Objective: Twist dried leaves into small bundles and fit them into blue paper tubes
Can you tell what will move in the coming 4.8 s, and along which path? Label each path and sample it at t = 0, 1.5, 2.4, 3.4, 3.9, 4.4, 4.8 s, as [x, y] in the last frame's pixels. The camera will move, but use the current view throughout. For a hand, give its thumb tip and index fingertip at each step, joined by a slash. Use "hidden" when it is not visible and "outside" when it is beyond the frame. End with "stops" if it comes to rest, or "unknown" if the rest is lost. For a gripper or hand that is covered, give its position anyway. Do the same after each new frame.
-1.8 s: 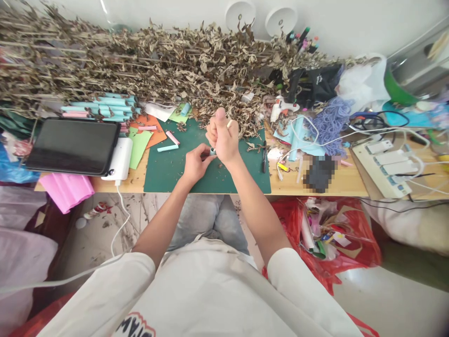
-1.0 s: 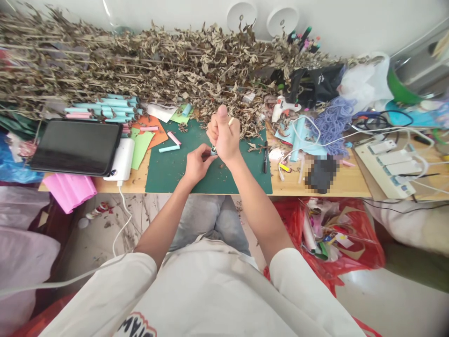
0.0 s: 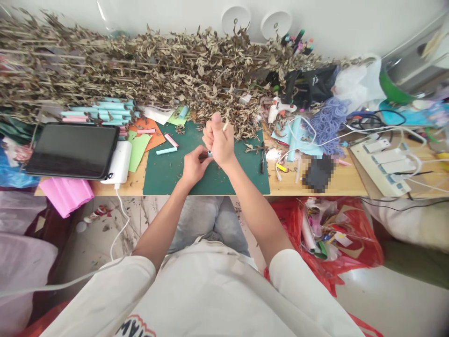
thin wooden stick: [220, 137] [238, 164] [233, 165] stops
left hand: [212, 157]/[209, 157] [209, 151]/[203, 141] [211, 154]/[210, 149] [210, 156]/[212, 150] stops
right hand: [206, 111]/[204, 137] [249, 170]/[237, 164] [226, 158]/[225, 153] [214, 161]/[215, 146] [213, 160]/[209, 156] [211, 158]/[210, 157] [214, 156]/[213, 151]

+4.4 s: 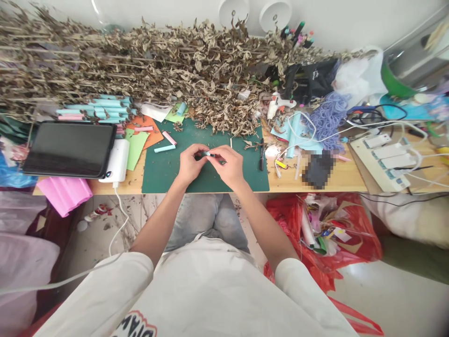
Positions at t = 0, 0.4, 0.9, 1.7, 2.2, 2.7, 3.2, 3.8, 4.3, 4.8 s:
small bundle of dried leaves: hidden hidden hidden hidden hidden hidden [227, 147] [213, 150] hidden hidden
right hand: [209, 156]/[208, 155] [212, 154]/[211, 149] [222, 153]/[218, 145] [215, 148]/[211, 146] [212, 155]/[212, 151] [222, 153]/[224, 151] [230, 145]/[227, 146] [215, 155]/[212, 146] [213, 151]/[210, 149] [213, 150]/[209, 150]

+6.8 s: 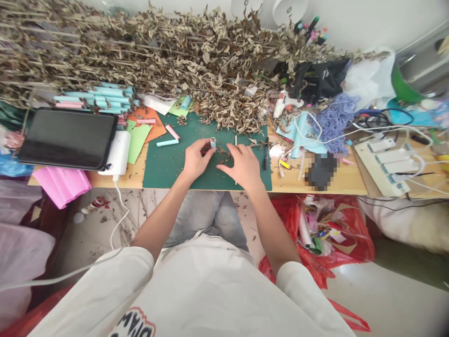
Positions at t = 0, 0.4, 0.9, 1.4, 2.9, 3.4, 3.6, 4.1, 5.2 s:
right hand: [221, 162]/[227, 147] [228, 152]/[223, 153] [218, 146]/[216, 147] [219, 144]/[216, 142] [214, 148]/[215, 143] [219, 152]/[216, 148] [220, 150]/[219, 141] [220, 146]/[216, 145] [226, 140]/[221, 139]

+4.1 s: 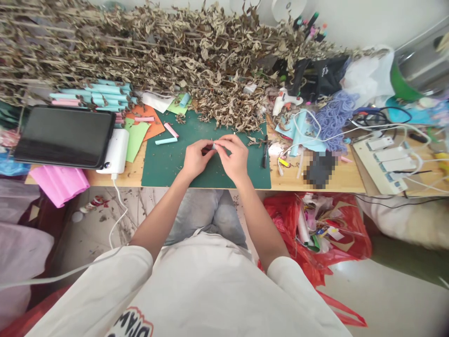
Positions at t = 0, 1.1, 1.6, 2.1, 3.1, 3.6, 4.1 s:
right hand: [219, 144]/[214, 143] [224, 138]/[220, 137] [219, 148]/[219, 133] [218, 146]/[216, 142] [235, 143]/[229, 138] [230, 144]/[226, 145] [232, 144]/[227, 143]

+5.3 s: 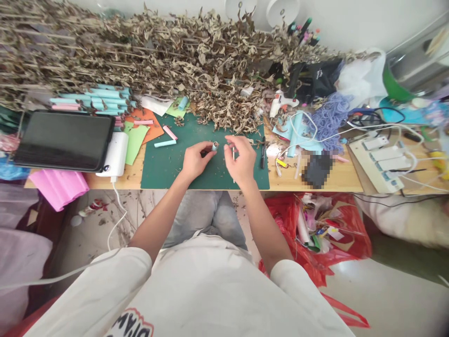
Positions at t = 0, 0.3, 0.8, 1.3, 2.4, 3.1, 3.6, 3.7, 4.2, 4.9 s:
thin wooden stick: [234, 159] [233, 159] [236, 156] [247, 138] [221, 133] [223, 130] [235, 127] [242, 125] [237, 130] [224, 132]
right hand: [228, 147]/[223, 140] [237, 156]/[238, 157] [237, 155]/[237, 156] [242, 139]/[243, 139] [218, 138]/[214, 137] [217, 135]/[217, 136] [229, 131]/[227, 131] [234, 131]/[231, 129] [230, 133]/[227, 132] [222, 135]/[218, 137]

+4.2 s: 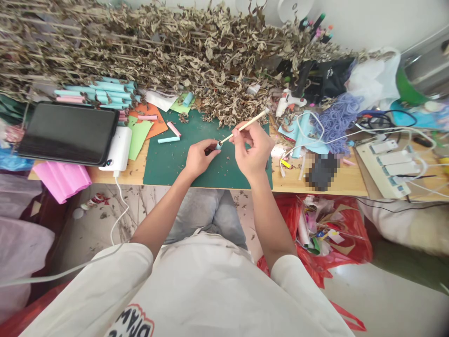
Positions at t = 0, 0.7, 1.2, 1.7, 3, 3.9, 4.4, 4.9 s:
thin wooden stick: [243, 127] [230, 129] [236, 124] [229, 125] [233, 127] [231, 125] [235, 127] [228, 123]
right hand: [236, 131]/[233, 130] [228, 132]/[223, 134] [230, 129]/[224, 131] [228, 128]/[223, 130] [230, 130]/[224, 131] [229, 128]/[223, 130] [230, 129]/[225, 133] [226, 127]/[220, 130]

